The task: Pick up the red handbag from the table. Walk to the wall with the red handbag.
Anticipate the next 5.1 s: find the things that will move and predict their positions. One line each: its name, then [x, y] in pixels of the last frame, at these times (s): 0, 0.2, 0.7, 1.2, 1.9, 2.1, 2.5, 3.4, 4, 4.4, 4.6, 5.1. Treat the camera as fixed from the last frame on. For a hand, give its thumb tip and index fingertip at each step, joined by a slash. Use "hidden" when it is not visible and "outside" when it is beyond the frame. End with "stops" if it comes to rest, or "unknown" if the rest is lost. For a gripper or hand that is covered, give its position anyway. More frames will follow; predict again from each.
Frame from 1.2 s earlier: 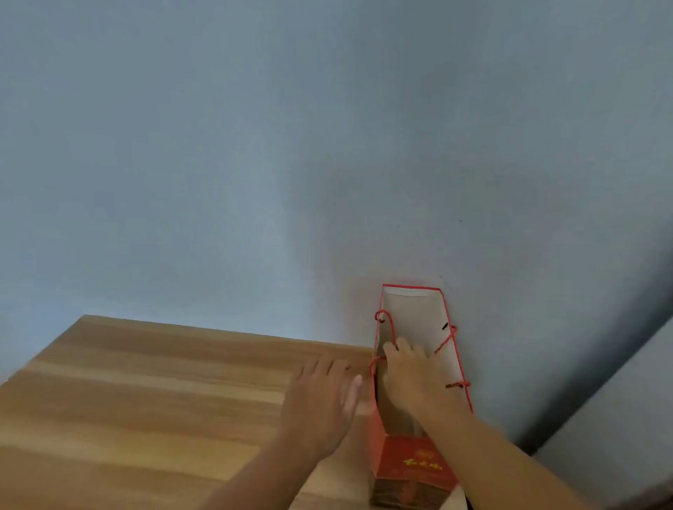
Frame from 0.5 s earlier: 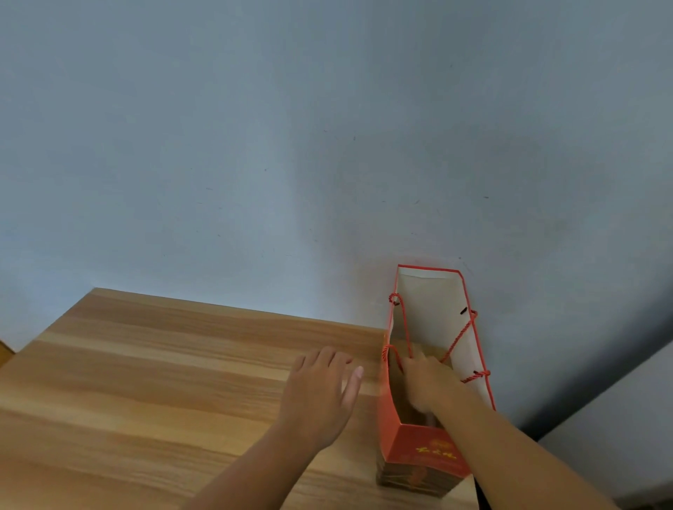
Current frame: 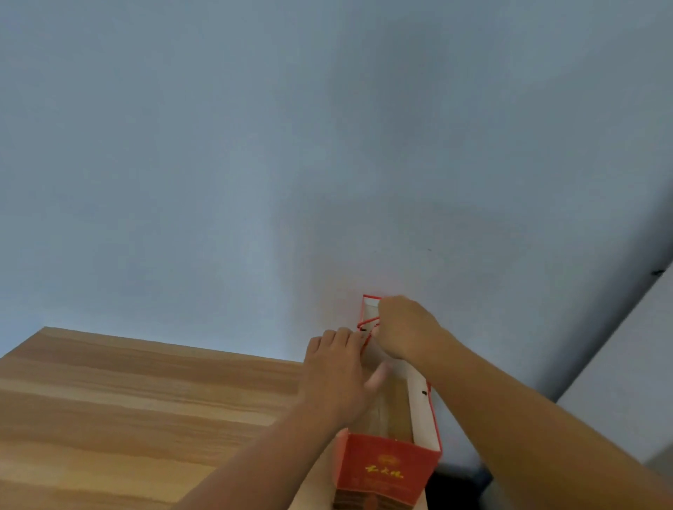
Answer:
red paper gift bag with rope handles: [387, 421] [387, 446] [370, 472] outside hidden hidden hidden hidden hidden outside outside outside
left hand: [389, 357]/[365, 340] [416, 363]/[378, 333] [362, 359]/[357, 365] [171, 410]/[185, 399] unknown
right hand: [383, 324]/[382, 320] [385, 316]/[385, 315] [378, 353]/[377, 349] [273, 374]/[272, 385] outside unknown

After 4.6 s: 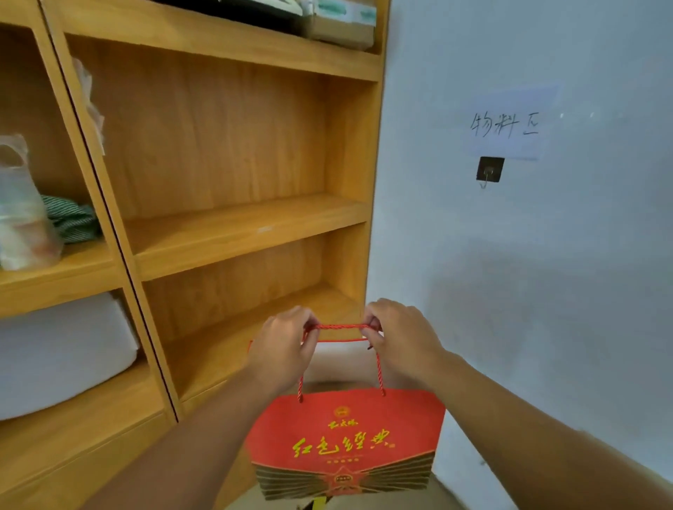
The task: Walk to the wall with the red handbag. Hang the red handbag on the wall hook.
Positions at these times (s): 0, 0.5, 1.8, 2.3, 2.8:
red paper gift bag with rope handles: [345, 427] [335, 364] [412, 257] [436, 237] [454, 234]
left hand: [317, 329]/[319, 328] [343, 291]/[346, 290] [432, 200]/[435, 197] [455, 183]/[458, 182] [474, 179]/[476, 178]
right hand: [362, 327]/[365, 330] [382, 302]/[383, 305] [451, 207]/[449, 211] [466, 192]/[468, 193] [488, 182]/[489, 183]

